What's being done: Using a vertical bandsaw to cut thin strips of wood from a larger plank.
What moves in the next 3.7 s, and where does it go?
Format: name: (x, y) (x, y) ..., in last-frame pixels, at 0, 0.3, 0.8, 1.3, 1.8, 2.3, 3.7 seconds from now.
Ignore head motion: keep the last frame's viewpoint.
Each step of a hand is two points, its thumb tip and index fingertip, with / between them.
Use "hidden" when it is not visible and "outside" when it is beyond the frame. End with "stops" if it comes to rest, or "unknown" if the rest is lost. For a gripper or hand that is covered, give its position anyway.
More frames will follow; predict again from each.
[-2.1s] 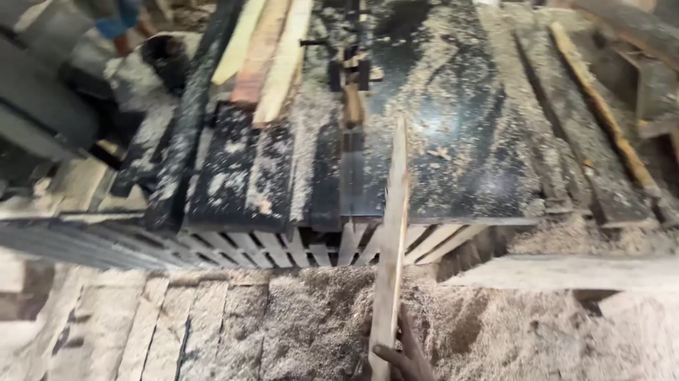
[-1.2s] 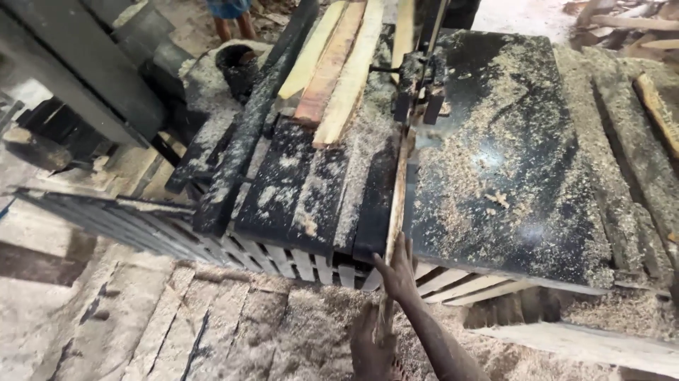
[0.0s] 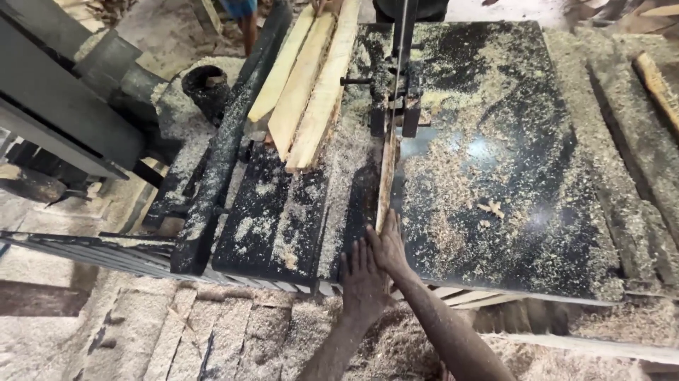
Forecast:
pale thin wood plank: (386, 185) (383, 171) (388, 195) (399, 173) hidden hidden hidden
narrow plank with mottled bark edge: (660, 90) (660, 90) (660, 90) outside (426, 346) (376, 320) (386, 205)
left hand: (400, 301)/(372, 240) (397, 277)/(378, 229) (398, 263)/(356, 223) (416, 261)/(368, 234) outside outside (388, 316)/(373, 290)
right hand: (369, 225)/(395, 211) (366, 202)/(386, 189) (604, 224)/(627, 224) (593, 294)/(609, 303) outside (358, 355)/(390, 311) (374, 274)/(385, 250)

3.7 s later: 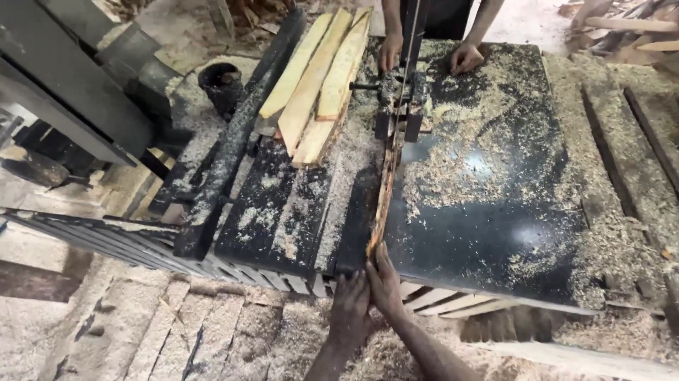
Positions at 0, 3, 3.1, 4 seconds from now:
yellow plank with dark-spotted orange edge: hidden (380, 228) (381, 227) (381, 197)
right hand: (368, 257)/(380, 235) (353, 271)/(389, 244) (356, 258)/(387, 232) (357, 270)/(384, 251)

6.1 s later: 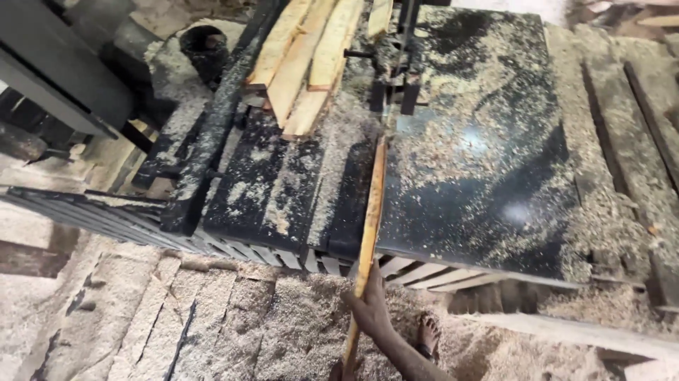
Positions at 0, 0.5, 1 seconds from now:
curved yellow plank: (367, 249) (376, 197) (378, 162)
right hand: (341, 295)/(376, 259) (354, 225)/(389, 205) (357, 235)/(384, 218)

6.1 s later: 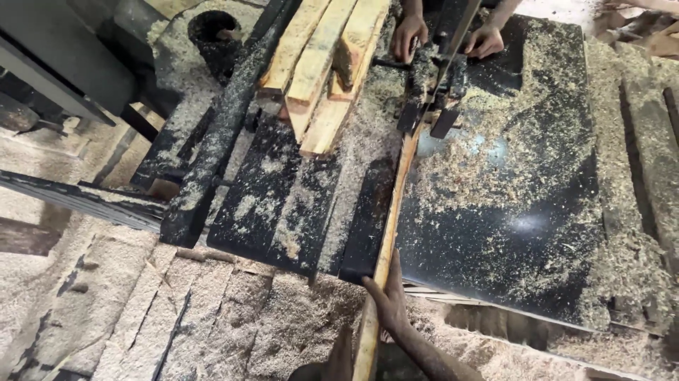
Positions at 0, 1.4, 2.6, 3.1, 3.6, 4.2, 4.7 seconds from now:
long tan wood plank: (389, 238) (381, 186) hidden hidden hidden hidden hidden
plank with a wide knotted end: hidden outside (388, 328) (387, 272) (395, 213) (406, 183) (401, 196)
right hand: (368, 280)/(402, 250) outside outside (347, 342)/(393, 300) (364, 274)/(398, 251) (387, 211)/(411, 194) (384, 303)/(394, 281)

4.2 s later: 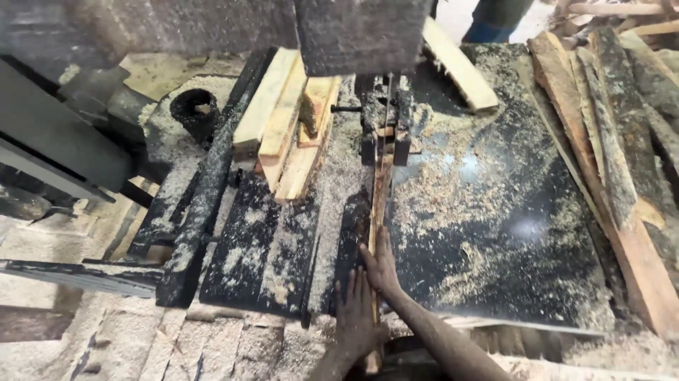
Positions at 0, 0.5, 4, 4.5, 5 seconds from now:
reddish-brown wood slab: (605, 190) (605, 190) (377, 289) (384, 272) (376, 248)
left hand: (390, 325)/(361, 274) (374, 359)/(362, 324) unknown
right hand: (364, 246)/(386, 226) (374, 339)/(381, 314) outside (346, 370)/(382, 330) (354, 294)/(385, 271)

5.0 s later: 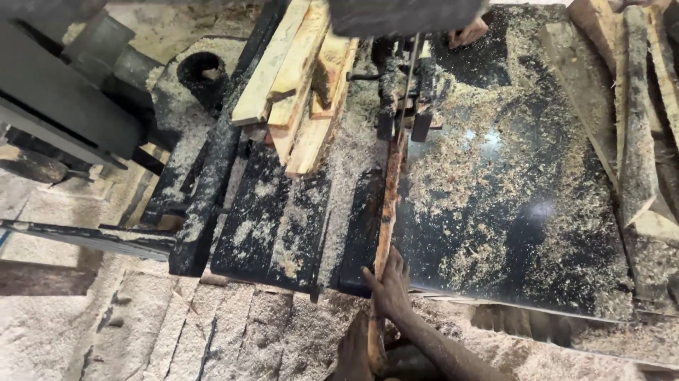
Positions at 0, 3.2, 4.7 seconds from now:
gray bark-covered wood strip: (638, 116) (382, 246) (394, 192)
right hand: (364, 271)/(397, 248) (361, 273)/(398, 242) (481, 182)/(508, 165)

